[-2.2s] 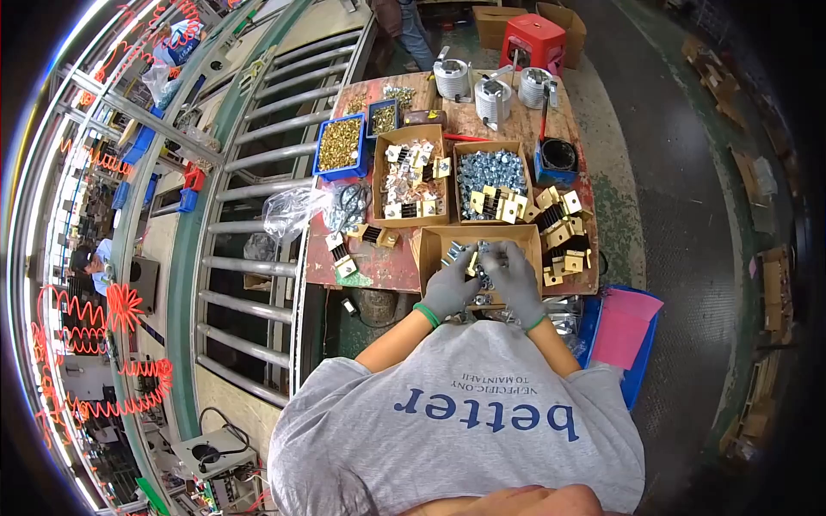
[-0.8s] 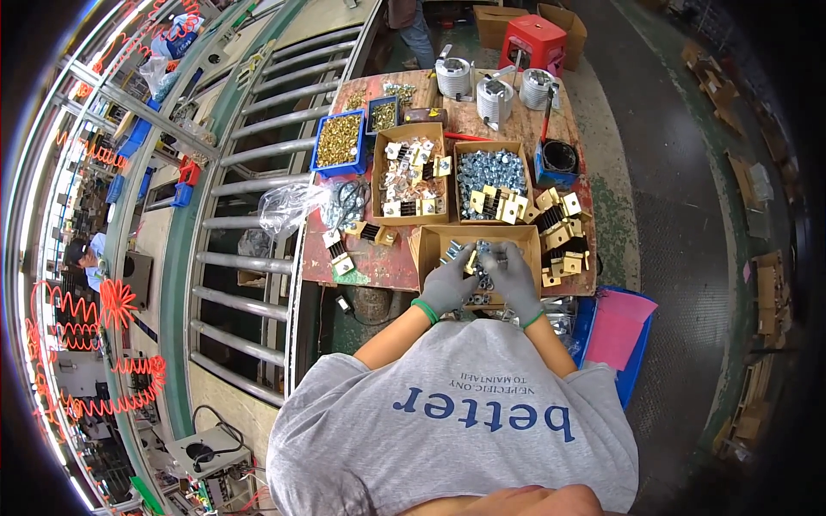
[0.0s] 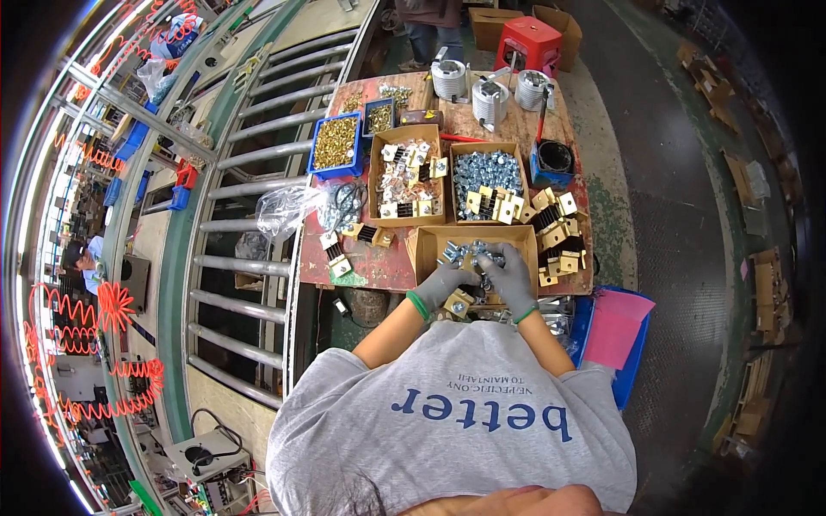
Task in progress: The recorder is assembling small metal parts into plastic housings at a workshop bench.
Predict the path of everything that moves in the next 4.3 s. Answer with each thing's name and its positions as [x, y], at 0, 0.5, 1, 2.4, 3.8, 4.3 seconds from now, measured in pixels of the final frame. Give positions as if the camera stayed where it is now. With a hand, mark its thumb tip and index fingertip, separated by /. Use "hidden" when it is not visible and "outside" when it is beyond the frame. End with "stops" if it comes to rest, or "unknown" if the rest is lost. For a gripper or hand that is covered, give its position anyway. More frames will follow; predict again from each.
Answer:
brass shunt with black fins: [463, 284] [465, 284] [448, 252] [451, 247] stops
left hand: [477, 279]/[481, 270] [479, 276]/[483, 272] [457, 236]/[462, 236] [464, 238]/[453, 218] [467, 239]/[454, 216] [464, 232]/[463, 227]
right hand: [480, 257]/[488, 251] [483, 255]/[495, 247] [474, 268]/[476, 273] [470, 274]/[476, 262] [470, 276]/[474, 266] [476, 268]/[477, 266]

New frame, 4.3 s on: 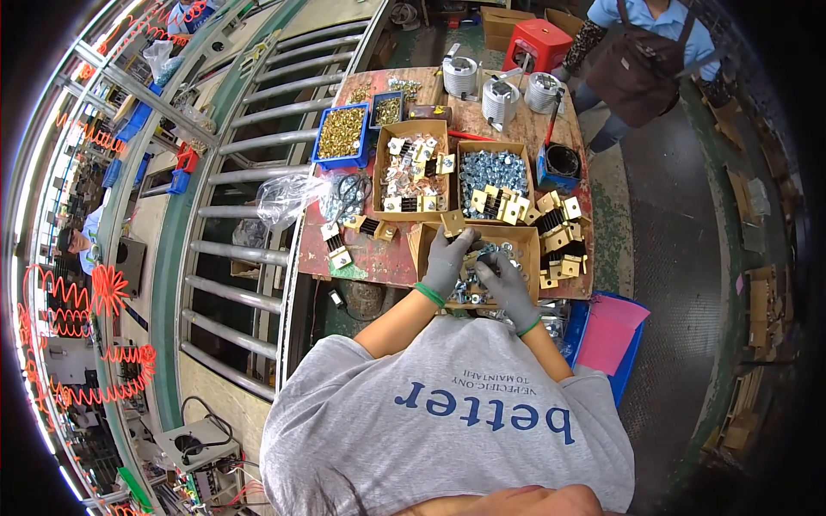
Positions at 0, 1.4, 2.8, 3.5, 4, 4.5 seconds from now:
brass shunt with black fins: [460, 243] [497, 206] stops
brass shunt with black fins: [436, 165] [436, 166] [466, 258] stops
left hand: [468, 230]/[467, 226] [445, 185]/[431, 158] [476, 270]/[476, 252] [470, 273]/[468, 239] [473, 273]/[473, 237] [471, 270]/[472, 231]
right hand: [478, 267]/[478, 265] [528, 207]/[531, 198] [493, 243]/[488, 244] [483, 254]/[483, 252] [496, 243]/[493, 243] [487, 252]/[487, 246]

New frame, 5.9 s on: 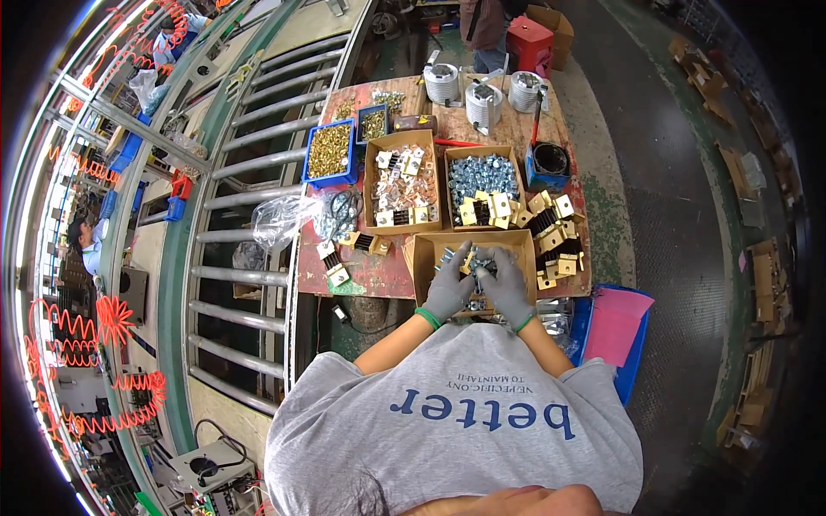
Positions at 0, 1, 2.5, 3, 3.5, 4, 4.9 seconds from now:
brass shunt with black fins: [466, 264] [463, 275] [452, 248] stops
left hand: [469, 277]/[465, 241] [470, 278]/[474, 273] [463, 244]/[451, 223] stops
right hand: [477, 263]/[484, 254] [489, 263]/[492, 257] [470, 279]/[471, 275] [471, 275]/[473, 269] [471, 279]/[475, 274] stops

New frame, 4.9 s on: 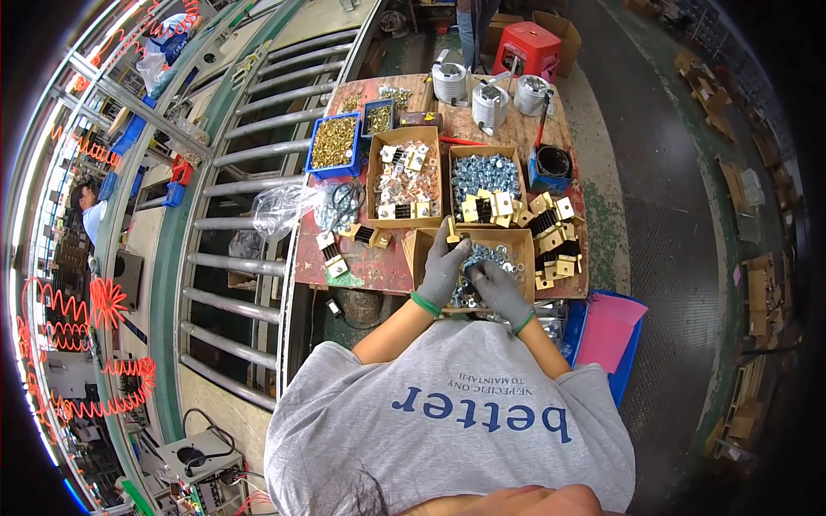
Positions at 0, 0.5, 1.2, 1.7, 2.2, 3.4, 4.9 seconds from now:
brass shunt with black fins: [454, 246] [454, 245] [475, 230] [488, 204] [485, 205] stops
brass shunt with black fins: [403, 210] [403, 210] [403, 210] [404, 210] [400, 205] [453, 246] [472, 261]
left hand: [467, 241]/[453, 219] [453, 232]/[459, 230] [451, 230]/[455, 224] [405, 211]/[399, 199] [403, 220]/[401, 205] [454, 266]/[458, 229] [466, 282]/[467, 246]
right hand: [475, 275]/[476, 272] [478, 263]/[478, 255] [493, 241]/[491, 243] [493, 198]/[499, 194] [501, 203]/[507, 197] [471, 244]/[472, 254] [482, 258]/[485, 253]

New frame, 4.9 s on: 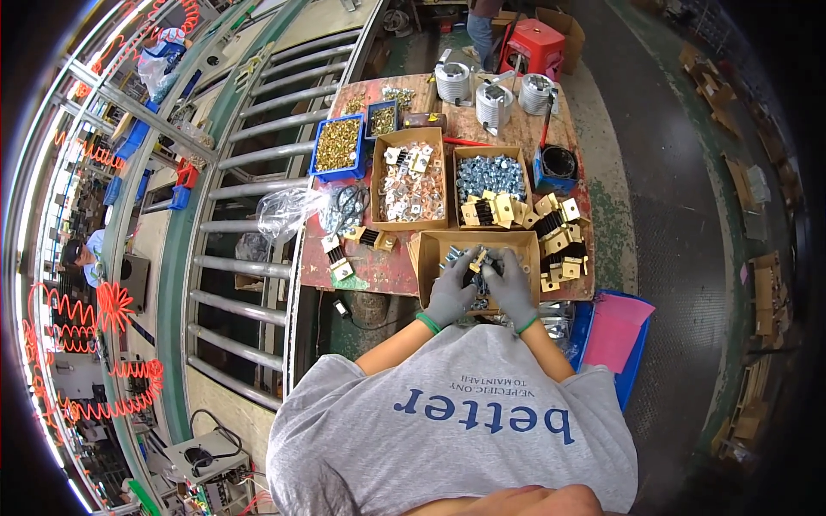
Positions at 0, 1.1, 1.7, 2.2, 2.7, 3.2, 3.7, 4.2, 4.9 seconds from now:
brass shunt with black fins: [476, 263] [475, 263] [475, 263] [468, 261] [471, 281] [455, 253] [454, 246] stops
left hand: [471, 284]/[471, 248] [469, 283]/[471, 245] [469, 281]/[468, 246] [466, 279]/[464, 244] [473, 276]/[481, 276] [465, 250]/[463, 229] [464, 242]/[453, 218] [469, 241]/[457, 215] [471, 240]/[457, 215]
right hand: [487, 260]/[490, 255] [489, 258]/[494, 251] [485, 258]/[483, 262] [491, 260]/[495, 249] [500, 254]/[508, 248] [470, 279]/[473, 275] [476, 276]/[479, 262] [473, 281]/[475, 271] [477, 271]/[478, 266]

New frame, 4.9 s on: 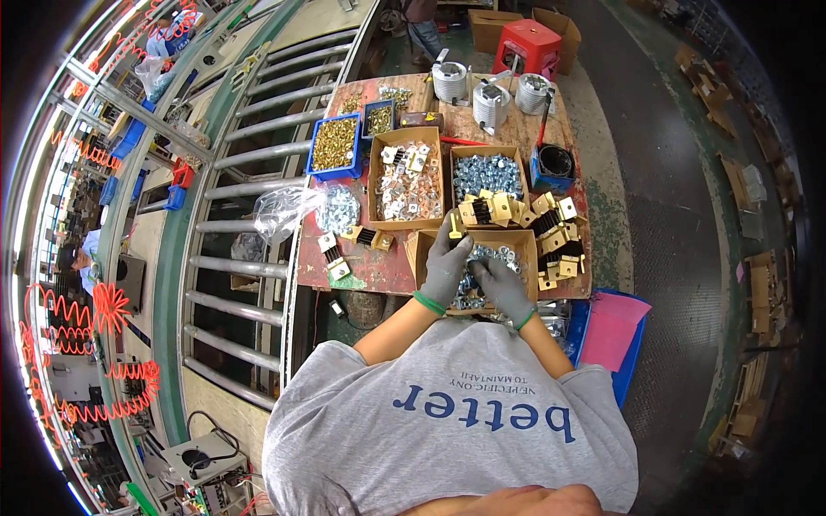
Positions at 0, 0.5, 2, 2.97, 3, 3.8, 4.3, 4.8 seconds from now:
brass shunt with black fins: [457, 243] [455, 245] [462, 242] [498, 172] [500, 172] [515, 197] stops
brass shunt with black fins: [333, 255] [333, 255] [333, 255] [333, 255] [333, 255] [326, 262] [446, 276] [469, 267]
left hand: [469, 238]/[455, 214] [466, 239]/[459, 220] [457, 233]/[463, 228] [397, 231]/[389, 222] [384, 232]/[375, 223] [335, 254]/[329, 252] [469, 280]/[453, 251] [474, 284]/[476, 250]
right hand: [475, 270]/[475, 265] [474, 275]/[477, 261] [487, 257]/[491, 254] [518, 180]/[521, 182] [521, 176]/[524, 178] [557, 205]/[554, 204] [462, 253]/[472, 249] [482, 254]/[490, 252]

